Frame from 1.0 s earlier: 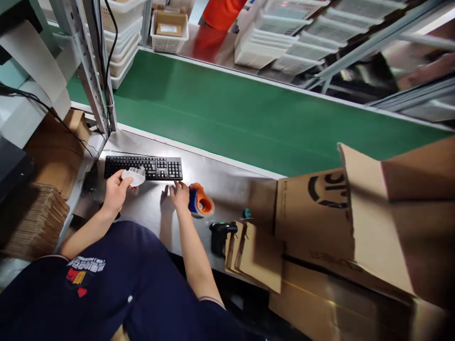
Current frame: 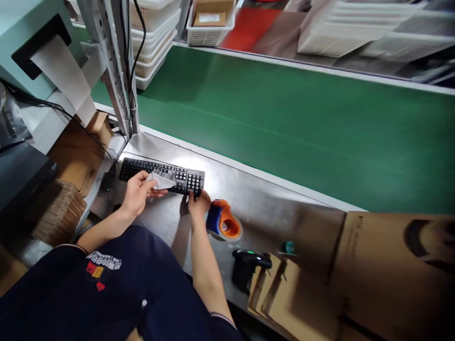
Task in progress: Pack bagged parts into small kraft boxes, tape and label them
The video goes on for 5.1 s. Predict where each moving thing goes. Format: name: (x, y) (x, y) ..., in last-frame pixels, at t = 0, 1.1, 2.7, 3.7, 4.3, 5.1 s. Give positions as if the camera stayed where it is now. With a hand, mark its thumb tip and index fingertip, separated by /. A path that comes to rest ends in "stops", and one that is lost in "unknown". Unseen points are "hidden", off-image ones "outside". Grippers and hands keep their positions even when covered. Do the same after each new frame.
right hand: (192, 191)/(199, 188) (195, 186)/(204, 183) (192, 193)/(199, 189) (183, 198)/(188, 193) (191, 196)/(199, 192) (188, 191)/(192, 187)

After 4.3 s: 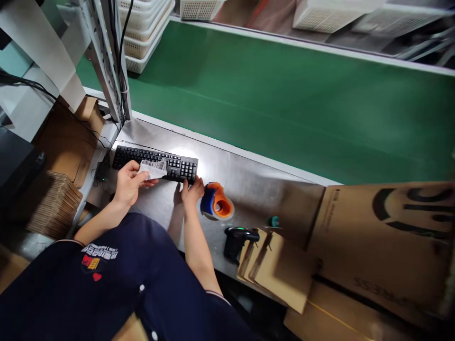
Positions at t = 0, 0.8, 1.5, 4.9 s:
left hand: (153, 171)/(138, 173) (152, 169)/(137, 172) (150, 168)/(137, 170) (159, 275)/(163, 256)
right hand: (186, 181)/(194, 176) (183, 176)/(187, 172) (187, 180)/(191, 175) (174, 217)/(176, 212)

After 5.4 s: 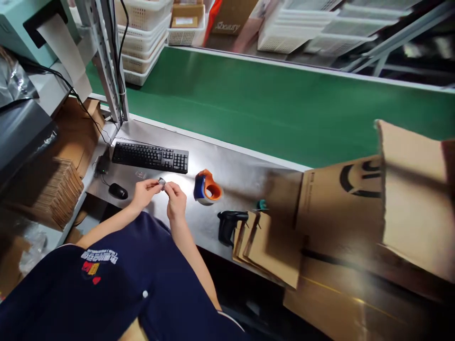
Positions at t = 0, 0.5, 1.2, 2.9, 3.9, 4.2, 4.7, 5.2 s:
small bagged part with barcode label: (161, 183) (161, 194) (163, 198) (166, 194) (170, 189) (173, 185) (176, 187) (169, 188)
left hand: (165, 186)/(162, 182) (164, 193)/(160, 193) (162, 195)/(162, 194) (164, 198)/(166, 191) (170, 194)/(169, 183) (167, 184)/(163, 183) (170, 187)/(171, 181) (168, 183)/(171, 180)
right hand: (165, 184)/(164, 186) (161, 192)/(163, 194) (159, 198)/(166, 197) (164, 193)/(169, 193) (172, 187)/(175, 190) (175, 183)/(179, 191) (179, 184)/(181, 188) (173, 188)/(174, 193)

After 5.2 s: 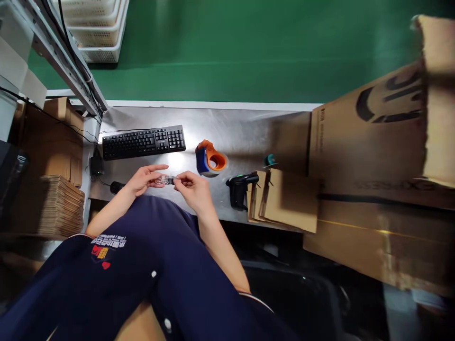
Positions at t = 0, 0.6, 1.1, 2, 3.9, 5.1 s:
small bagged part with barcode label: (168, 180) (171, 179) (167, 182) (167, 181) (147, 181) (96, 213)
left hand: (165, 175)/(169, 168) (170, 180)/(166, 173) (166, 180)/(161, 179) (171, 185)/(168, 180) (151, 177)/(150, 176) (93, 205)/(99, 205)
right hand: (172, 179)/(175, 184) (174, 178)/(179, 180) (165, 182)/(168, 179) (167, 183)/(171, 185) (145, 184)/(151, 181) unknown

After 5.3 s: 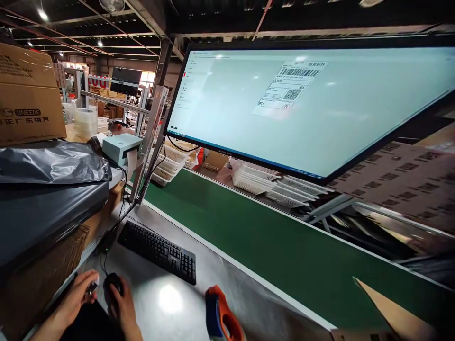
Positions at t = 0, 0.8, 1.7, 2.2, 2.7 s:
small bagged part with barcode label: (92, 287) (105, 280) (187, 326) outside outside
black computer mouse: (113, 285) (114, 285) (122, 280) stops
left hand: (99, 272)/(97, 274) (108, 277)/(105, 282) (199, 325)/(189, 321) outside outside
right hand: (113, 307)/(111, 284) (113, 297)/(115, 278) (192, 321)/(188, 326) outside outside

